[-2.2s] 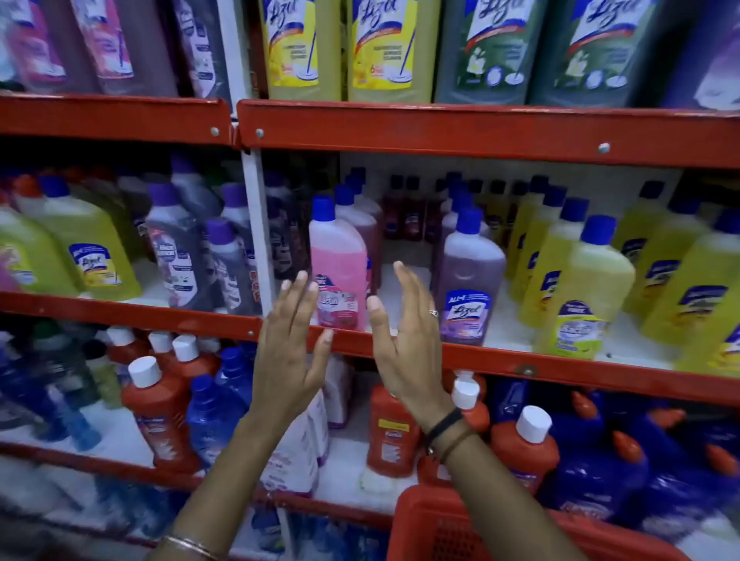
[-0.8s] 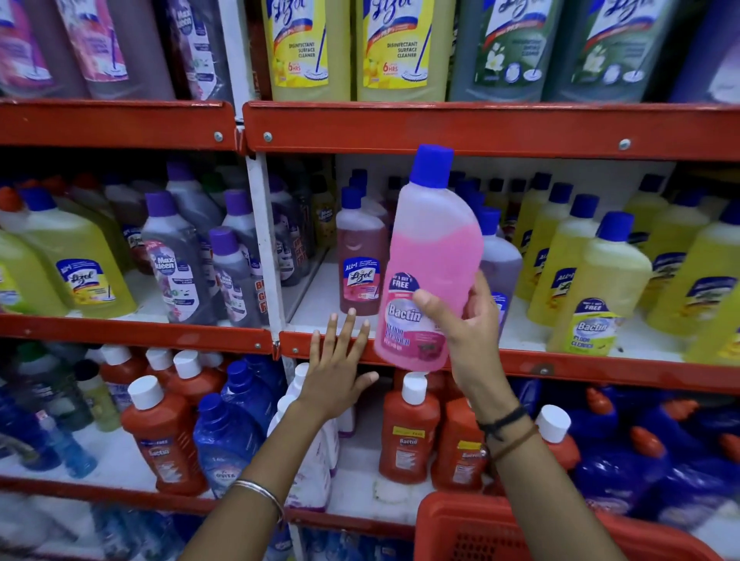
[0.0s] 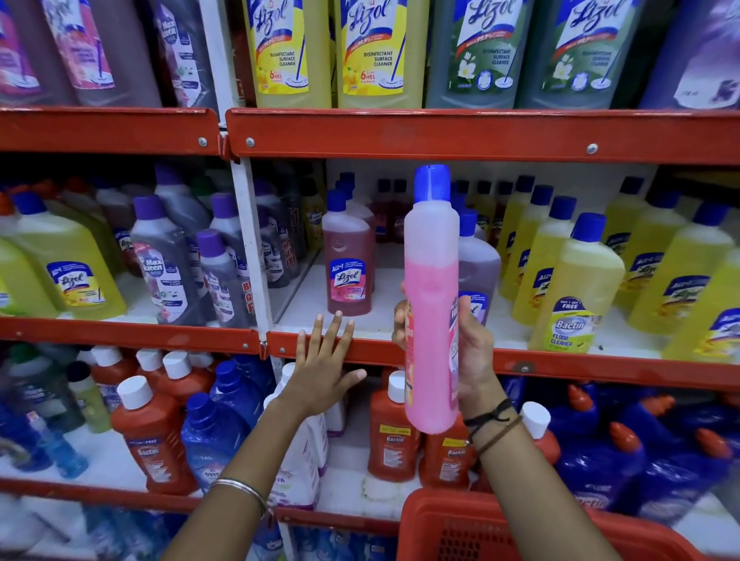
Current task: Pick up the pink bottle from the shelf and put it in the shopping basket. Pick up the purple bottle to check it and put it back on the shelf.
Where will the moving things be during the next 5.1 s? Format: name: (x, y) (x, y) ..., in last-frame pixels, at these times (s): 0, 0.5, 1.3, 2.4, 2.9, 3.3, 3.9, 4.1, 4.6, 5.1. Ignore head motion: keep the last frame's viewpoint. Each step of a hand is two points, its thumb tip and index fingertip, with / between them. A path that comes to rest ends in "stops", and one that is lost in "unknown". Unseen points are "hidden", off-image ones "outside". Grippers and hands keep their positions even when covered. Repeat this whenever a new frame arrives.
pink Bactin floor cleaner bottle: (431, 303) (535, 414) outside stops
purple Lizol bottle: (476, 268) (476, 268) (476, 268) (476, 268) (463, 279) (489, 251) (509, 281) (517, 297) (495, 295) (467, 275)
left hand: (367, 368)/(349, 319) (512, 413)/(498, 376) outside (437, 370)/(417, 338) (417, 367)/(399, 321) stops
right hand: (444, 297)/(396, 295) (533, 435)/(530, 384) outside (522, 398)/(526, 373) (454, 314)/(467, 288) (470, 287)/(509, 266) (500, 311)/(506, 285) (544, 320)/(498, 301) (513, 318)/(484, 290) (466, 297)/(479, 274)

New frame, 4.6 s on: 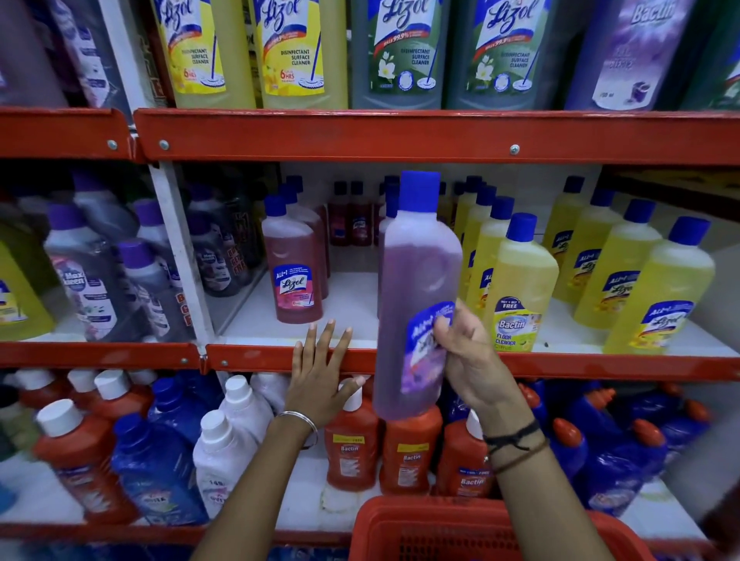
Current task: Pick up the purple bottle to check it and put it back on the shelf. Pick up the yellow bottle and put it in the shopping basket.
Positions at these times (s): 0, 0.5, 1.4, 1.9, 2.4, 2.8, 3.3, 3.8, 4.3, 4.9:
purple Lizol bottle: (415, 301) (410, 279) (404, 287) stops
yellow Bactin floor cleaner bottle: (519, 286) (519, 286) (519, 286) (521, 285) (548, 252) (571, 284) (533, 312) (534, 336) (588, 528) outside
left hand: (362, 373)/(348, 327) (362, 373)/(348, 327) (387, 379)/(365, 330) (389, 375)/(368, 328) (395, 370)/(368, 331) (395, 371)/(368, 332) (392, 373)/(369, 334) (420, 384)/(404, 342) (608, 535)/(563, 469) outside
right hand: (432, 324)/(413, 295) (409, 301)/(424, 277) (527, 326)/(540, 320) (510, 319)/(522, 293) (521, 299)/(584, 288) (540, 318)/(566, 292) (523, 298)/(443, 302) (537, 358)/(499, 325) outside/(565, 494) outside

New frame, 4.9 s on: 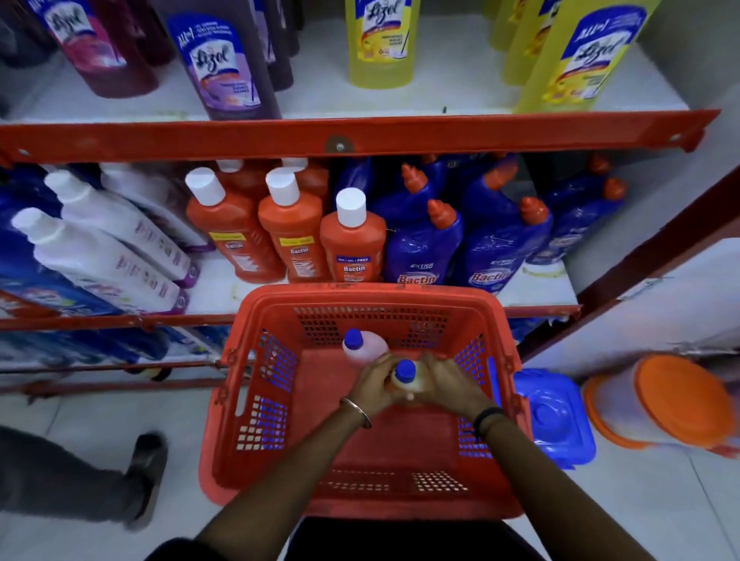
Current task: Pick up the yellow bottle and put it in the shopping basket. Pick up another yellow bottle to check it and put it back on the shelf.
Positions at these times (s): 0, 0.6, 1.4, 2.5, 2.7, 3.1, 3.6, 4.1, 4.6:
yellow Bactin floor cleaner bottle: (408, 379) (416, 393) hidden hidden hidden hidden hidden hidden hidden
yellow Lizol bottle: (584, 44) (584, 44) (593, 27) outside outside (631, 12) outside outside outside
left hand: (420, 397)/(408, 368) (422, 359)/(415, 316) (399, 174)/(384, 123) (406, 148)/(392, 94) (407, 146)/(394, 91) (407, 144)/(393, 93) (403, 152)/(391, 96) (402, 153)/(391, 95) (406, 146)/(394, 94)
right hand: (404, 392)/(417, 373) (437, 357)/(437, 327) (563, 91)/(603, 45) (570, 44)/(678, 22) (681, 19)/outside (672, 14)/(560, 34) outside (613, 14)/outside (599, 30)/(613, 6)

